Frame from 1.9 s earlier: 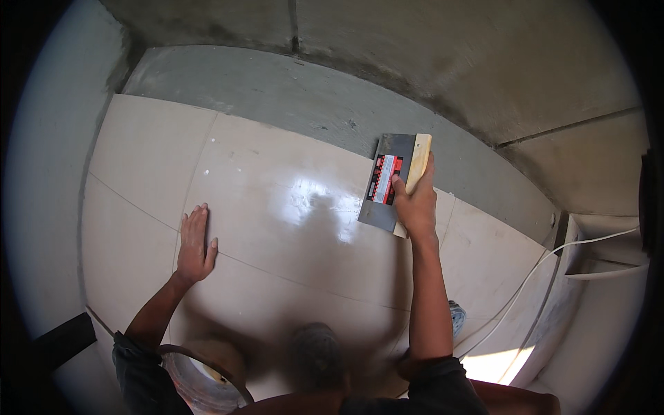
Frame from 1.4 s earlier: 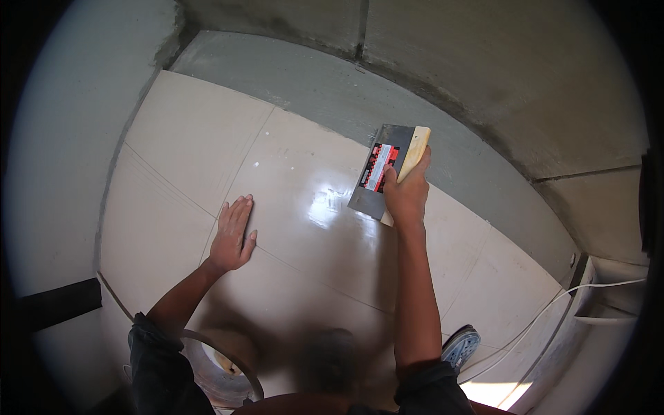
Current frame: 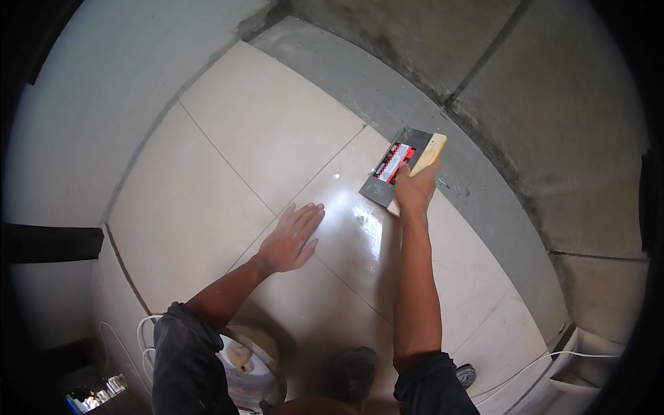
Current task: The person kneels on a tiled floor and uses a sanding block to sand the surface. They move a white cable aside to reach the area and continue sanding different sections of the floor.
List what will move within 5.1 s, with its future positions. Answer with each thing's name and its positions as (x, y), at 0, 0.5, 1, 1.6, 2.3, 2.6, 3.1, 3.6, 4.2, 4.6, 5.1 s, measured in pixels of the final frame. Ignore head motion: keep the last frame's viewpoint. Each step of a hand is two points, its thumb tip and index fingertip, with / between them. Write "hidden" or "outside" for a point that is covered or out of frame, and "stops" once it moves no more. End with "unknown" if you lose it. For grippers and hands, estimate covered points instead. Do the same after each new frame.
wide metal scraper with wooden handle: (403, 169) (404, 186) (427, 211) (431, 217) (418, 213) (404, 223) (389, 222) (386, 224) (423, 281) (461, 281) (510, 252)
left hand: (314, 242)/(320, 211) (307, 240)/(317, 209) (308, 240)/(317, 208) (308, 240)/(317, 208) (308, 238)/(319, 207) (309, 237)/(318, 205) (309, 234)/(315, 201) (302, 229)/(301, 196) (296, 226)/(298, 193) (290, 222)/(292, 193) (293, 220)/(294, 192)
right hand: (402, 165)/(432, 157) (407, 184)/(436, 176) (425, 203)/(452, 197) (436, 238)/(443, 217) (422, 211)/(420, 199) (403, 230)/(400, 212) (390, 233)/(385, 213) (388, 236)/(384, 214) (418, 289)/(421, 266) (451, 294)/(456, 271) (507, 265)/(514, 238)

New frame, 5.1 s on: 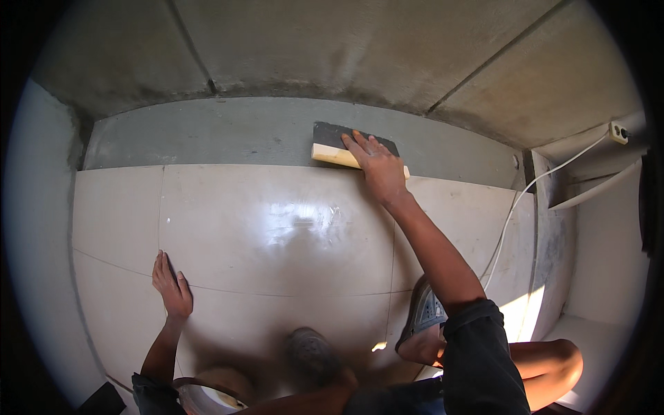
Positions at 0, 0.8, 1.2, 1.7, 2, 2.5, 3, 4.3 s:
wide metal scraper with wooden handle: (358, 151) (439, 102) (325, 94) (279, 163) (302, 186) (356, 184) (296, 246) (238, 247)
left hand: (177, 275)/(162, 255) (179, 273)/(163, 254) (237, 229)/(255, 223) (224, 201)/(265, 217) (205, 146)/(253, 156) (224, 129)/(221, 124) (155, 233)/(156, 226) (301, 338)/(289, 326)
right hand: (368, 164)/(347, 138) (451, 116)/(441, 75) (323, 79)/(337, 52) (281, 158)/(289, 138) (301, 188)/(307, 166) (354, 184)/(356, 161) (304, 257)/(279, 248) (242, 265)/(217, 255)

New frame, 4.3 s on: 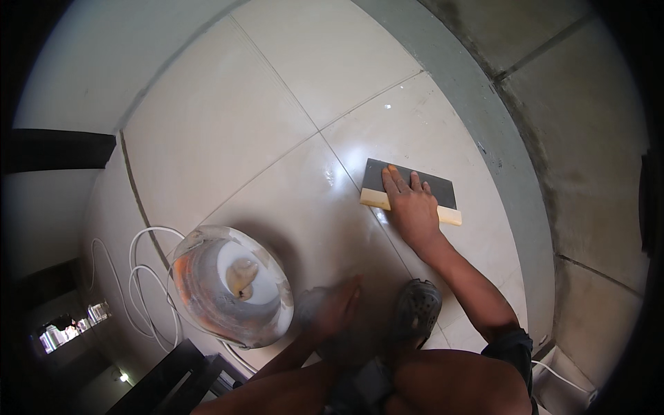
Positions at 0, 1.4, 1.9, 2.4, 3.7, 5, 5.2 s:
wide metal scraper with wooden handle: (411, 192) (411, 150) (423, 146) (421, 141) (426, 136) (430, 118) (434, 121)
right hand: (395, 204)/(387, 176) (406, 144)/(395, 121) (415, 140)/(401, 117) (411, 137)/(400, 117) (417, 134)/(403, 116) (418, 111)/(415, 102) (421, 113)/(420, 105)

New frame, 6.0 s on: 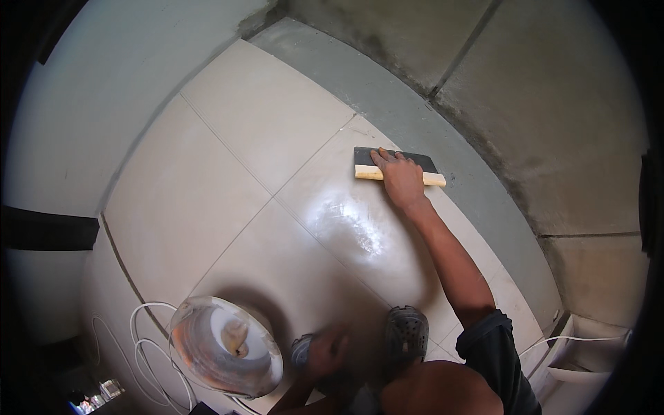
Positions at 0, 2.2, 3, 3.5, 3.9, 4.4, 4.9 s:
wide metal scraper with wooden handle: (398, 167) (357, 222) (370, 230) (344, 207) (340, 210) (329, 195) (342, 189)
left hand: (347, 341)/(344, 324) (359, 332)/(357, 318) (327, 354)/(323, 343) (329, 350)/(322, 337) (331, 351)/(323, 338) (334, 350)/(329, 337) (333, 350)/(331, 340)
right hand: (389, 176)/(375, 155) (344, 224)/(328, 212) (352, 255)/(331, 241) (328, 230)/(305, 218) (324, 227)/(302, 217) (314, 215)/(294, 205) (320, 197)/(301, 184)

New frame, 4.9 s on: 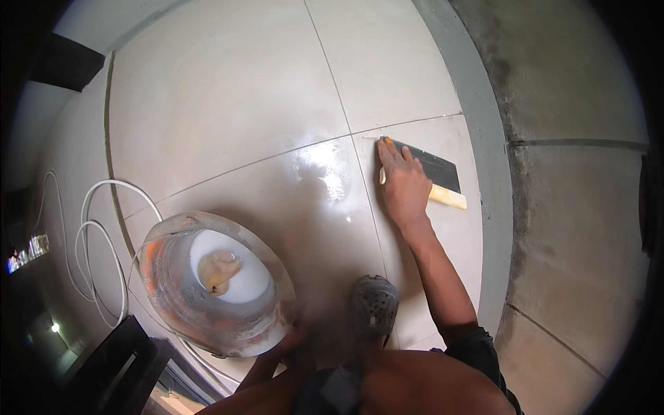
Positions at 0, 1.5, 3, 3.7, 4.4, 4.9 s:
wide metal scraper with wooden handle: (421, 173) (472, 172) (455, 212) (424, 204) (423, 241) (424, 250)
left hand: (303, 313)/(303, 301) (302, 306)/(300, 291) (302, 309)/(301, 294) (296, 303)/(293, 292) (295, 308)/(294, 298) (302, 306)/(302, 293)
right hand: (394, 166)/(384, 141) (451, 149)/(456, 133) (431, 201)/(433, 174) (388, 198)/(390, 172) (390, 258)/(382, 234) (395, 255)/(384, 230)

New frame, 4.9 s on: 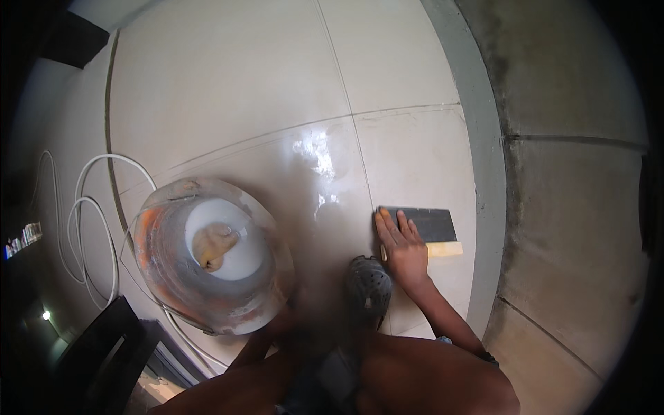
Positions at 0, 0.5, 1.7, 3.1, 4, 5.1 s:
wide metal scraper with wooden handle: (418, 232) (418, 229) (432, 226) (445, 260) (384, 229) (459, 290)
white power cable: (82, 199) (82, 199) (82, 199) (82, 199) (78, 202) (47, 239)
left hand: (294, 288)/(294, 275) (300, 292)/(302, 278) (310, 283)/(311, 265) (296, 279)/(295, 263) (168, 320)/(161, 307) (399, 304)/(412, 297)
right hand: (389, 237)/(379, 211) (391, 238)/(381, 215) (408, 232)/(403, 203) (432, 246)/(448, 223) (353, 234)/(342, 203) (438, 305)/(445, 277)

